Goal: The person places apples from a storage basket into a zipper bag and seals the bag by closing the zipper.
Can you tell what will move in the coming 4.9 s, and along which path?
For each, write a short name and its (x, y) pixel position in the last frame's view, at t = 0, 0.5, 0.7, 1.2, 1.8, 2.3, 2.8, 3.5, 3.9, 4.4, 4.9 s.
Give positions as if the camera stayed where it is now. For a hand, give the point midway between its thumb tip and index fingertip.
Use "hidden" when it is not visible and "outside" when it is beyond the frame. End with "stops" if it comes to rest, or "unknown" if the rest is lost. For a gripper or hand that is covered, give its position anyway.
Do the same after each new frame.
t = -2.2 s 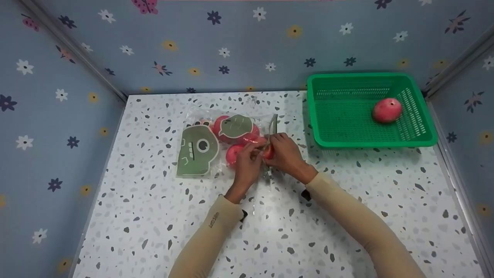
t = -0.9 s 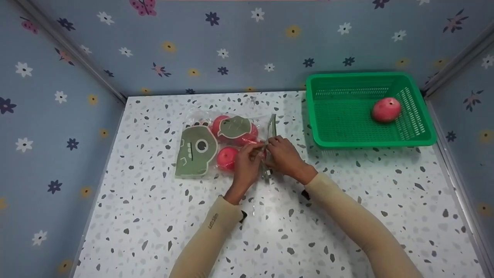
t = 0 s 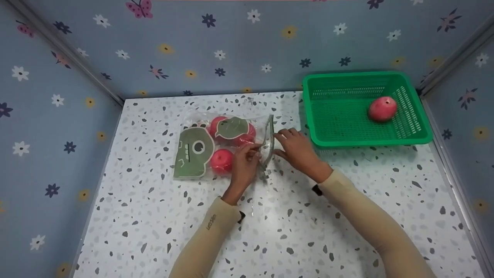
red apple: (383, 109) (383, 109) (383, 109) (381, 109) (379, 109) (381, 110) (380, 110) (377, 121) (376, 117) (365, 110) (347, 112)
right hand: (268, 139) (310, 115) (326, 109) (351, 101) (371, 98) (378, 102) (376, 106) (373, 116) (372, 113) (360, 107) (342, 110)

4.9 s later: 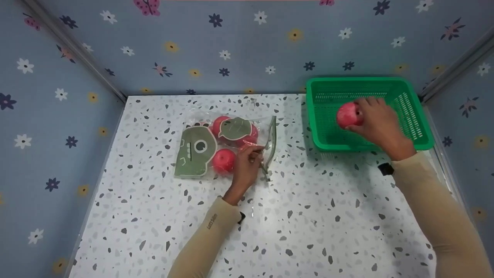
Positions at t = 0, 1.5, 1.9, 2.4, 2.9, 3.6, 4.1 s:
red apple: (350, 116) (288, 144) (279, 148) (273, 149) (272, 150) (269, 153) (265, 154)
right hand: (345, 114) (284, 142) (275, 145) (268, 146) (265, 147) (261, 149) (259, 150)

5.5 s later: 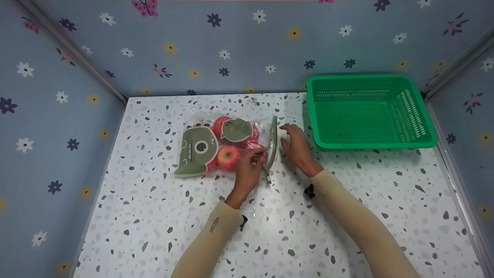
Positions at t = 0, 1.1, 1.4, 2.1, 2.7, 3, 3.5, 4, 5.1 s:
clear zipper bag with green cartoon print: (225, 146) (226, 146) (226, 146) (226, 146) (226, 146) (226, 146) (226, 145) (227, 145) (240, 139)
red apple: (255, 151) (255, 151) (255, 151) (255, 151) (255, 151) (255, 151) (255, 158) (250, 153) (250, 139)
left hand: (260, 150) (261, 154) (261, 161) (258, 173) (259, 173) (256, 176) (249, 174) (235, 165) (204, 143)
right hand: (275, 130) (269, 117) (269, 118) (269, 118) (269, 119) (269, 119) (271, 119) (273, 119) (287, 114)

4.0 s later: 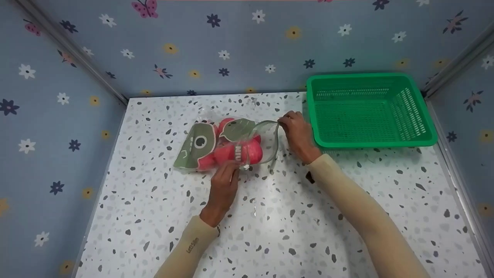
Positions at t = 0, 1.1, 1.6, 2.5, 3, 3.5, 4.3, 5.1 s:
clear zipper bag with green cartoon print: (228, 144) (240, 138) (244, 137) (256, 136) (266, 139) (267, 139) (278, 143) (277, 141)
red apple: (250, 152) (250, 138) (247, 134) (251, 129) (257, 137) (250, 146) hidden (253, 147)
left hand: (236, 164) (204, 143) (201, 133) (204, 120) (207, 117) (211, 117) (221, 119) (220, 119)
right hand: (274, 119) (287, 113) (297, 110) (317, 102) (327, 99) (329, 95) (228, 110) (234, 108)

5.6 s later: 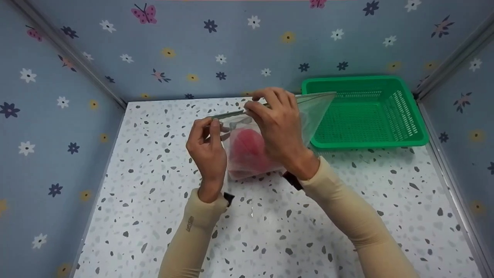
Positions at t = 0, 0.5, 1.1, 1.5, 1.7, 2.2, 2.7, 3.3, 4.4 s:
clear zipper bag with green cartoon print: (266, 139) (263, 140) (262, 139) (261, 140) (261, 140) (260, 139) (260, 142) (262, 152) (262, 191)
red apple: (247, 144) (245, 144) (245, 144) (243, 144) (243, 144) (241, 144) (239, 146) (238, 154) (241, 193)
left hand: (212, 118) (209, 116) (207, 115) (206, 114) (206, 114) (201, 114) (199, 116) (204, 126) (215, 188)
right hand: (241, 104) (255, 102) (274, 98) (284, 96) (291, 95) (306, 94) (317, 98) (321, 126) (310, 210)

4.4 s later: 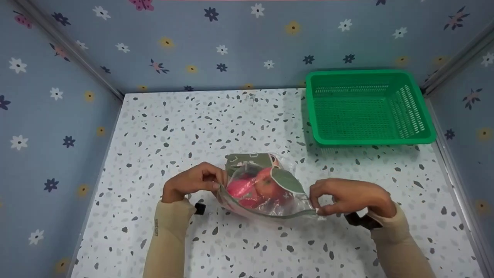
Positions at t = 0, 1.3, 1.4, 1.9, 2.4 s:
clear zipper bag with green cartoon print: (264, 189) (263, 213) (262, 212) (260, 202) (260, 184)
red apple: (242, 191) (245, 227) (245, 227) (245, 216) (247, 197)
left hand: (215, 185) (223, 160) (223, 160) (220, 151) (218, 133)
right hand: (313, 209) (288, 163) (288, 162) (285, 150) (282, 130)

